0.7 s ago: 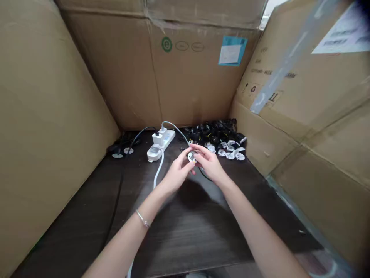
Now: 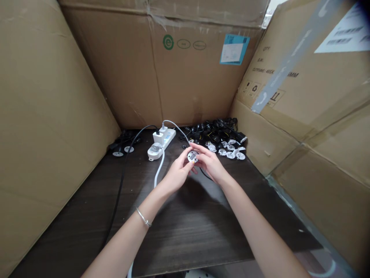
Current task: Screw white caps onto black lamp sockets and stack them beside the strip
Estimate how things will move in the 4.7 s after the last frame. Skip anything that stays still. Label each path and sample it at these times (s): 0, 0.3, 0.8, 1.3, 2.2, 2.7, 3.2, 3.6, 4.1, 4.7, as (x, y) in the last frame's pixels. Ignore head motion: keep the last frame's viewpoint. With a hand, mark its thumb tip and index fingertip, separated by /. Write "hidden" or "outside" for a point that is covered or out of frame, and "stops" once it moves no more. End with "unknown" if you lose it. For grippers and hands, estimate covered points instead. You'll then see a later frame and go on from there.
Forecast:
left hand: (197, 161)/(195, 147) (193, 157)/(193, 147) (194, 157)/(193, 147) (193, 155)/(194, 148) (196, 159)/(197, 149) (197, 161)/(197, 147) (189, 152)/(192, 149) (191, 153)/(195, 144) (196, 160)/(196, 148) (199, 165)/(195, 153)
right hand: (196, 157)/(190, 144) (194, 155)/(190, 144) (197, 155)/(189, 146) (193, 160)/(188, 147) (195, 151)/(190, 149) (194, 152)/(194, 152) (192, 153)/(193, 153) (198, 153)/(196, 153) (197, 150)/(197, 150) (188, 157)/(194, 143)

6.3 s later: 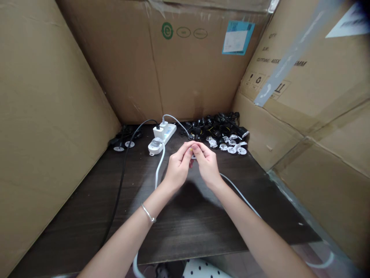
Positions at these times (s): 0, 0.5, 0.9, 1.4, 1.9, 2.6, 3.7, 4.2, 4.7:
black lamp socket with white cap: (193, 155) (193, 150) (191, 151) (111, 119) (120, 130) (121, 140) stops
black lamp socket with cord: hidden hidden hidden hidden hidden (233, 127) (203, 139) (205, 141) (202, 142)
round white cap: hidden hidden hidden hidden hidden hidden (196, 143) (198, 141) (207, 146)
left hand: (192, 149)/(197, 142) (196, 153)/(197, 143) (192, 147)/(187, 144) (117, 129)/(109, 123) (128, 136)/(124, 132) (173, 125)/(175, 122) (204, 151)/(190, 129) (198, 147)/(199, 136) (208, 156)/(202, 133)
right hand: (194, 145)/(188, 146) (197, 146)/(190, 147) (191, 152)/(186, 142) (196, 152)/(207, 133) (237, 133)/(240, 127) (229, 129)/(226, 125) (208, 135)/(209, 141) (213, 138)/(207, 141) (209, 134)/(202, 146)

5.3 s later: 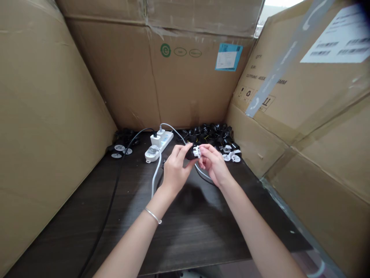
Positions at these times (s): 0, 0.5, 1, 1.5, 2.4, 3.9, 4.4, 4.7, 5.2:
left hand: (196, 159)/(193, 145) (196, 161)/(195, 147) (194, 160)/(195, 147) (196, 161)/(197, 148) (192, 158)/(193, 141) (193, 159)/(185, 137) (194, 158)/(185, 137) (192, 159)/(184, 138) (191, 154)/(188, 138)
right hand: (202, 148)/(201, 149) (199, 152)/(198, 151) (198, 152)/(203, 155) (198, 152)/(205, 154) (196, 152)/(196, 147) (196, 157)/(192, 146) (195, 158)/(192, 146) (192, 161)/(191, 150) (195, 153)/(193, 150)

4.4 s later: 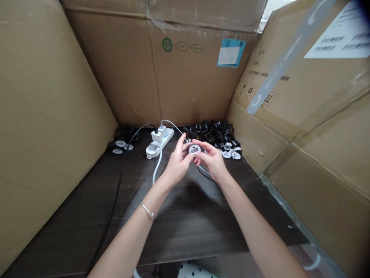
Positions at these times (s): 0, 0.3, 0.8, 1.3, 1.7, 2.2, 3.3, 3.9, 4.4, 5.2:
left hand: (195, 153)/(186, 133) (192, 155)/(185, 134) (192, 150)/(188, 134) (191, 150)/(191, 139) (195, 154)/(189, 137) (195, 156)/(190, 137) (192, 153)/(189, 134) (193, 155)/(189, 134) (195, 149)/(193, 143) (198, 152)/(194, 148)
right hand: (195, 154)/(193, 142) (192, 156)/(191, 146) (196, 149)/(194, 146) (195, 150)/(193, 150) (198, 150)/(195, 144) (197, 151)/(194, 147) (197, 154)/(195, 143) (197, 154)/(195, 144) (198, 154)/(195, 143) (199, 155)/(194, 147)

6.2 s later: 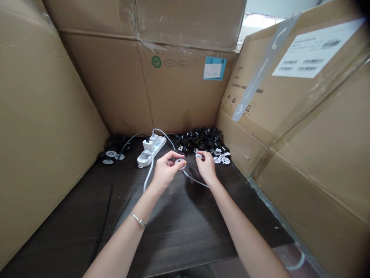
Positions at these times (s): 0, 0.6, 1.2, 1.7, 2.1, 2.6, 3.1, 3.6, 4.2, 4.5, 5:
black lamp socket with cord: (175, 161) (98, 139) (115, 142) hidden hidden hidden hidden hidden hidden hidden hidden
round white cap: (180, 163) hidden hidden (134, 154) stops
black lamp socket with cord: hidden (191, 142) (202, 133) (191, 150) (174, 164) (169, 166) (168, 165) (171, 163) (172, 163) (173, 165) (181, 163)
round white cap: hidden hidden hidden (215, 159) (215, 159) (209, 159) (204, 159) (171, 166) (172, 166) (172, 168) (182, 164)
left hand: (186, 161)/(184, 158) (108, 142)/(108, 140) (115, 149)/(117, 140) (111, 142)/(115, 136) (174, 156)/(178, 162) (169, 156)/(173, 161) (166, 157)/(171, 160) (170, 159)/(174, 161) (171, 159)/(175, 162) (173, 159)/(180, 168) (182, 165)/(182, 155)
right hand: (199, 158)/(196, 153) (181, 148)/(182, 141) (203, 134)/(206, 135) (195, 152)/(196, 153) (178, 165)/(177, 164) (204, 161)/(204, 156) (202, 161)/(200, 155) (176, 173)/(170, 160) (177, 166)/(178, 157) (176, 167)/(173, 159) (183, 161)/(182, 157)

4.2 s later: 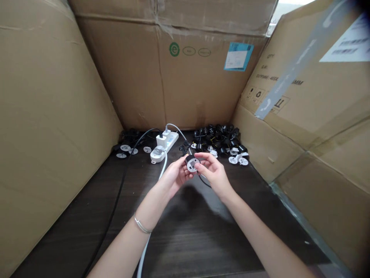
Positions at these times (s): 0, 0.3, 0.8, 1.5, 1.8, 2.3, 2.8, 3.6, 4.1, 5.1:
black lamp socket with cord: (190, 161) (190, 162) (201, 162) (200, 159) (196, 157) (199, 159) stops
round white cap: (193, 165) (193, 167) (204, 163) (202, 162) (198, 159) (202, 163) (201, 161) (202, 162) (204, 162) (201, 161)
left hand: (188, 157)/(193, 160) (190, 157)/(197, 167) (202, 164)/(201, 153) (202, 165)/(199, 154) (198, 162)/(196, 154) (200, 161)/(199, 154) (197, 159)/(196, 153) (202, 163)/(200, 147) (200, 162)/(200, 155) (203, 166)/(200, 155)
right hand: (196, 164)/(196, 155) (195, 166)/(191, 157) (203, 160)/(201, 155) (202, 160)/(197, 150) (201, 162)/(196, 149) (204, 160)/(200, 152) (200, 165)/(198, 150) (207, 160)/(201, 150) (205, 159)/(200, 152) (203, 160)/(199, 152)

